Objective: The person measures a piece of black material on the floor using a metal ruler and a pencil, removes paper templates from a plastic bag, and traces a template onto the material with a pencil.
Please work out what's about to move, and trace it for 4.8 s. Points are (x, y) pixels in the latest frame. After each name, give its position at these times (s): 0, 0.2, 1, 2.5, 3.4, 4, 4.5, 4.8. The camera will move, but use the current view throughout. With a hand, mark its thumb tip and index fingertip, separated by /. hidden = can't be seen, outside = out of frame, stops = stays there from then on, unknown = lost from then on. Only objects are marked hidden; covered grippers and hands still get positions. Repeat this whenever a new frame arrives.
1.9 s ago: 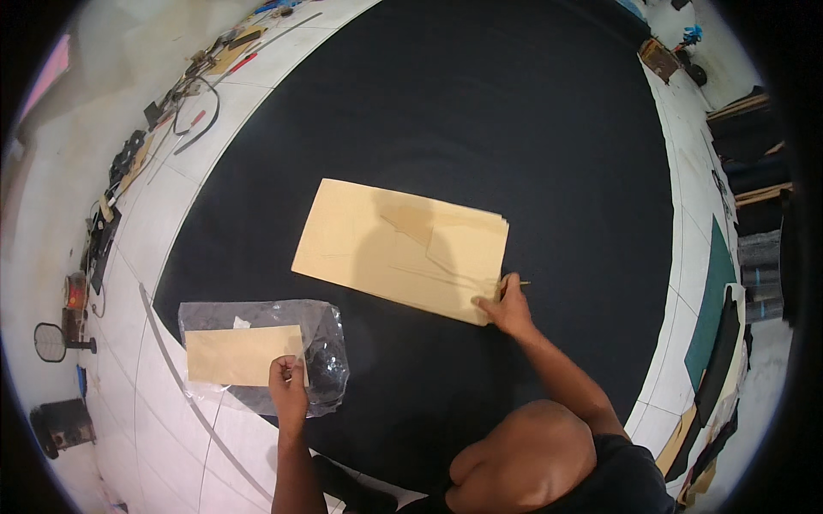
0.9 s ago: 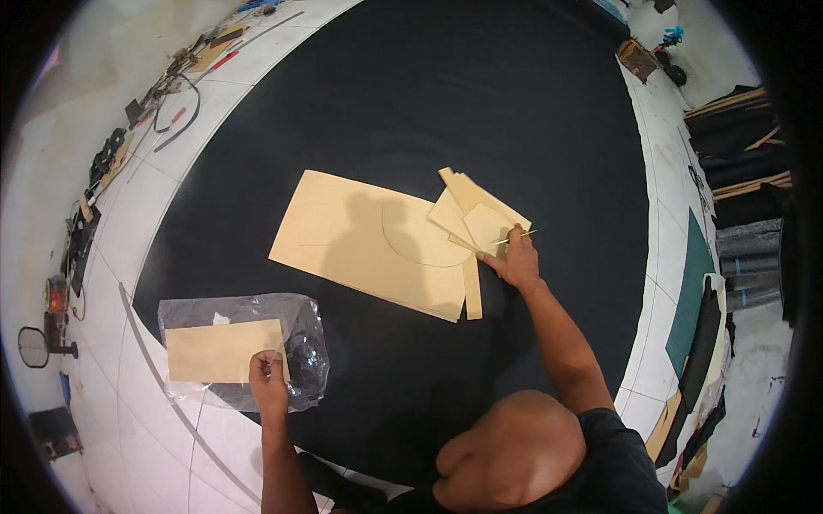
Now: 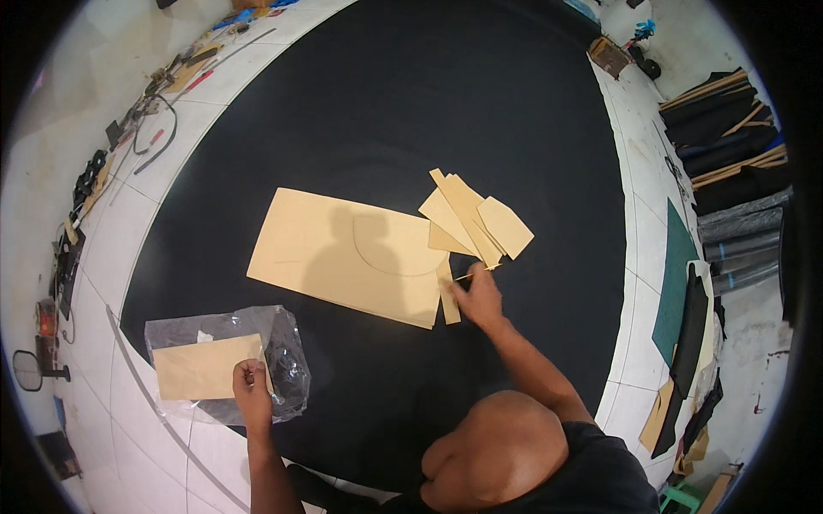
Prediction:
yellow pencil: (473, 274) (472, 277) (475, 270) (477, 311) (376, 212) (371, 248) (379, 311) (397, 310)
large rectangular paper template stack: (348, 256) (348, 256) (348, 256) (330, 273) (296, 322) (293, 340) stops
half-round paper template: (393, 245) (393, 245) (393, 245) (398, 275) (407, 277) stops
small square paper template: (291, 244) (291, 244) (291, 244) (303, 201) (346, 214) (327, 244) (330, 329) (362, 316)
narrow paper strip template: (449, 296) (454, 290) (474, 254) (495, 276) stops
left hand: (259, 365)/(260, 366) (264, 365)/(264, 366) (262, 364)/(262, 366) (348, 307)/(337, 294) (303, 364)/(292, 342) (284, 379)/(279, 364) (282, 373)/(289, 363) (287, 360)/(293, 353)
right hand: (451, 286)/(470, 275) (449, 289)/(466, 281) (477, 275)/(488, 263) (429, 321)/(453, 314) (362, 244)/(377, 218) (352, 256)/(360, 250) (358, 335)/(372, 325) (383, 312)/(400, 302)

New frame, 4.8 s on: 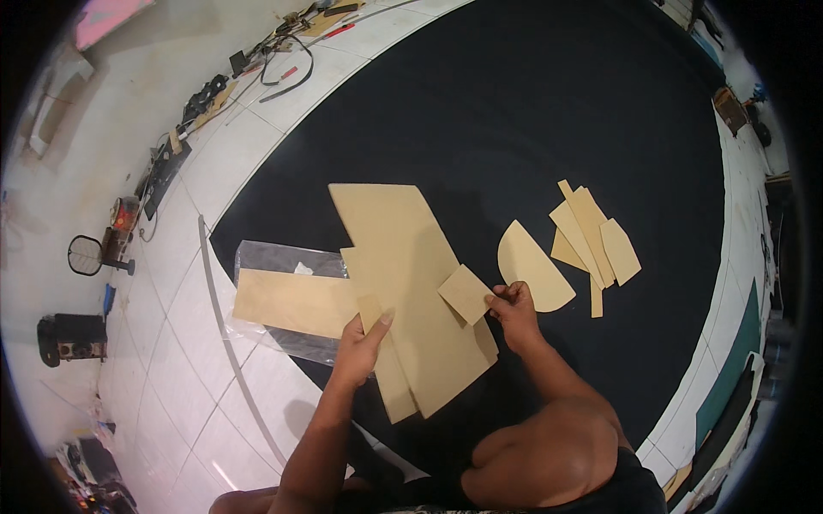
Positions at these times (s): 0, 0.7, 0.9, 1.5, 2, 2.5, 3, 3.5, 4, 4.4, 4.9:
clear plastic bag with templates: (293, 301) (293, 301) (293, 301) (293, 301) (293, 301) (293, 301) (293, 301) (293, 301) (312, 307) (308, 299) (300, 306)
yellow pencil: (502, 299) (526, 283) (534, 278) (501, 316) (515, 360) hidden hidden hidden hidden hidden (601, 314)
large rectangular paper template stack: (411, 296) (428, 283) (428, 283) (428, 283) (404, 269) (386, 293) (386, 290) (399, 289) (494, 274) (482, 313) (458, 325)
wide taped paper template: (383, 347) (251, 229) (311, 245) (436, 298) (454, 312) (463, 298) (466, 297) (479, 291) (567, 289) (555, 315) (525, 315)
small square paper template: (467, 294) (477, 284) (503, 256) (443, 296) (441, 296) (443, 292) (449, 291) (457, 285) (560, 285) (543, 320) (514, 319)
left hand: (388, 315)/(393, 310) (227, 282)/(224, 271) (280, 279)/(272, 266) (399, 309)/(376, 299) (395, 313)/(396, 299) (411, 332)/(411, 317) (415, 338)/(417, 325) (419, 341)/(415, 344) (391, 327)/(381, 318) (360, 298)/(364, 294) (372, 321)/(371, 302)
right hand: (488, 297)/(506, 292) (502, 289)/(517, 291) (530, 273)/(543, 276) (488, 316)/(503, 319) (488, 357)/(507, 359) (491, 318)/(497, 307) (499, 318)/(498, 312) (516, 315)/(511, 308) (604, 319)/(600, 305) (594, 334)/(588, 320) (579, 319)/(571, 305)

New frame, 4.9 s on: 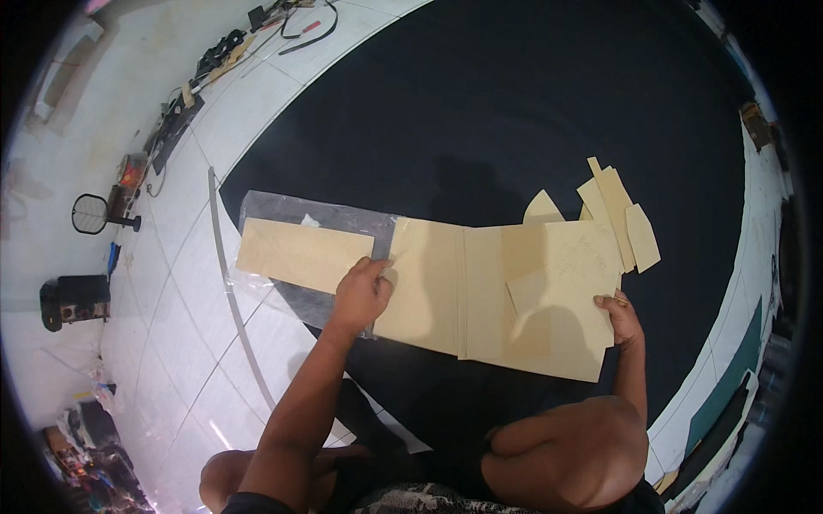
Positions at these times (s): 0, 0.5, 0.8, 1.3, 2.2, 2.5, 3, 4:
clear plastic bag with templates: (312, 260) (311, 262) (328, 260) (336, 237) (334, 209) hidden hidden (221, 320)
yellow pencil: (619, 299) hidden hidden hidden (487, 203) hidden hidden (696, 319)
large rectangular paper template stack: (476, 293) (467, 292) (419, 282) (405, 258) (344, 214) hidden hidden hidden
wide taped paper template: (543, 290) (521, 287) (479, 276) (466, 254) hidden hidden hidden hidden
small square paper template: (530, 293) (518, 287) (460, 277) (452, 249) hidden hidden hidden hidden
medium rectangular paper template: hidden hidden hidden hidden (625, 204) (625, 204) (616, 205) (654, 255)
left hand: (386, 281)/(386, 261) (376, 312)/(376, 274) (394, 301)/(397, 271) (406, 301)/(410, 270) (247, 203)/(268, 188) unknown
right hand: (597, 301)/(589, 286) (576, 299)/(568, 287) (527, 289)/(520, 276) (506, 266)/(499, 258) (469, 206)/(466, 211) (576, 227)/(579, 231) (612, 254)/(612, 247) (672, 312)/(674, 321)

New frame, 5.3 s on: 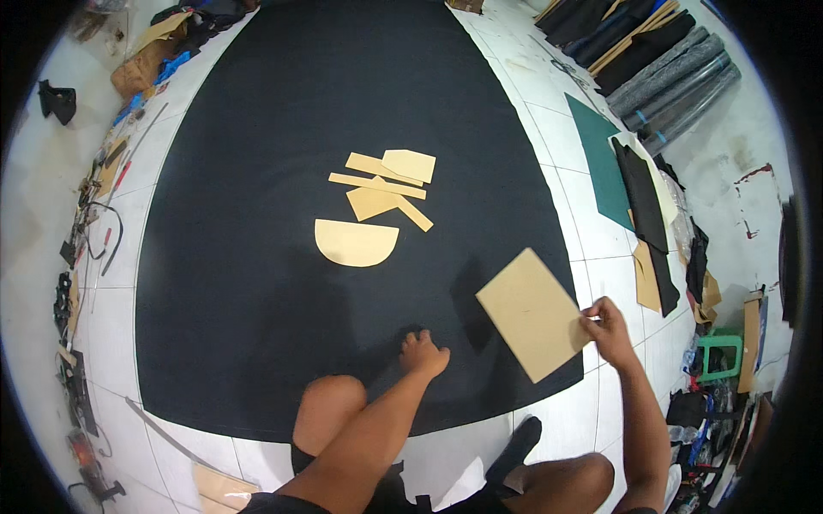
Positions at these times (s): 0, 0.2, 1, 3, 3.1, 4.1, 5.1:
yellow pencil: (593, 317) (556, 309) (523, 300) hidden hidden (580, 351) (579, 354)
medium rectangular paper template: (534, 315) (503, 319) (482, 312) (566, 350) (568, 349) (577, 344) (576, 345)
left hand: (445, 347)/(420, 326) (433, 354)/(400, 322) (418, 359)/(392, 320) (552, 400)/(548, 379) (553, 400)/(549, 379) (559, 397)/(558, 373) (556, 399)/(554, 374)
right hand: (583, 320)/(591, 315) (540, 322)/(545, 319) (509, 311)/(510, 309) (616, 309)/(618, 303) (617, 314)/(616, 309) (571, 365)/(571, 356) (569, 367)/(569, 357)

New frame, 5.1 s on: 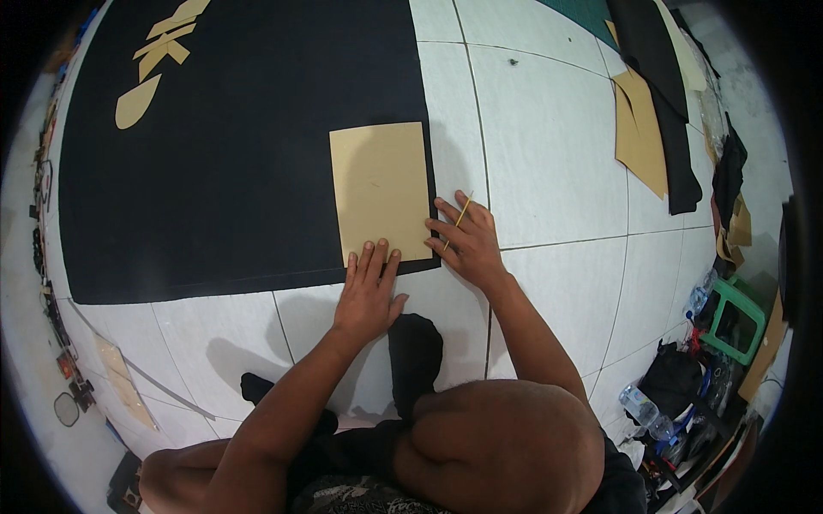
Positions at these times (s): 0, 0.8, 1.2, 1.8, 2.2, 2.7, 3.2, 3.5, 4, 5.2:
yellow pencil: (458, 222) (469, 212) (434, 152) (445, 153) (440, 158) (448, 154) (446, 155) (446, 153) (445, 154) (342, 253)
right hand: (431, 243)/(432, 223) (442, 226)/(444, 207) (428, 166)/(419, 157) (422, 179)/(422, 160) (420, 179)/(418, 160) (426, 178)/(423, 157) (424, 178)/(422, 158) (425, 180)/(422, 160) (423, 179)/(424, 161) (351, 243)/(351, 244)

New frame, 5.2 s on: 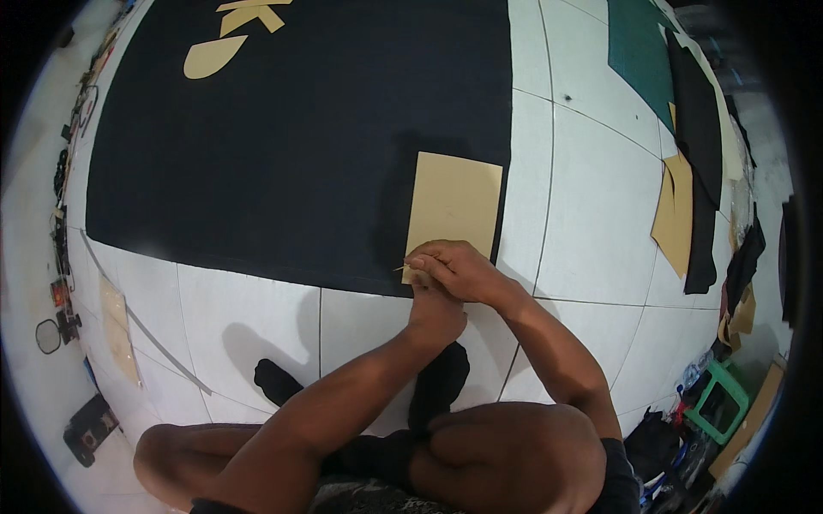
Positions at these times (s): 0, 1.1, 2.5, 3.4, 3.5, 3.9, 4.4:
yellow pencil: (403, 267) hidden (429, 148) (515, 173) (516, 174) (509, 176) hidden
left hand: (453, 304)/(453, 267) (463, 311)/(463, 265) (444, 258)/(454, 224) (447, 264)/(449, 223) (449, 265)/(451, 221) (447, 270)/(450, 223) (442, 263)/(451, 223)
right hand: (417, 261)/(411, 262) (408, 270)/(410, 266) (432, 147)/(432, 144) (510, 168)/(511, 168) (512, 170)/(512, 170) (505, 178)/(508, 172) (485, 297)/(484, 288)

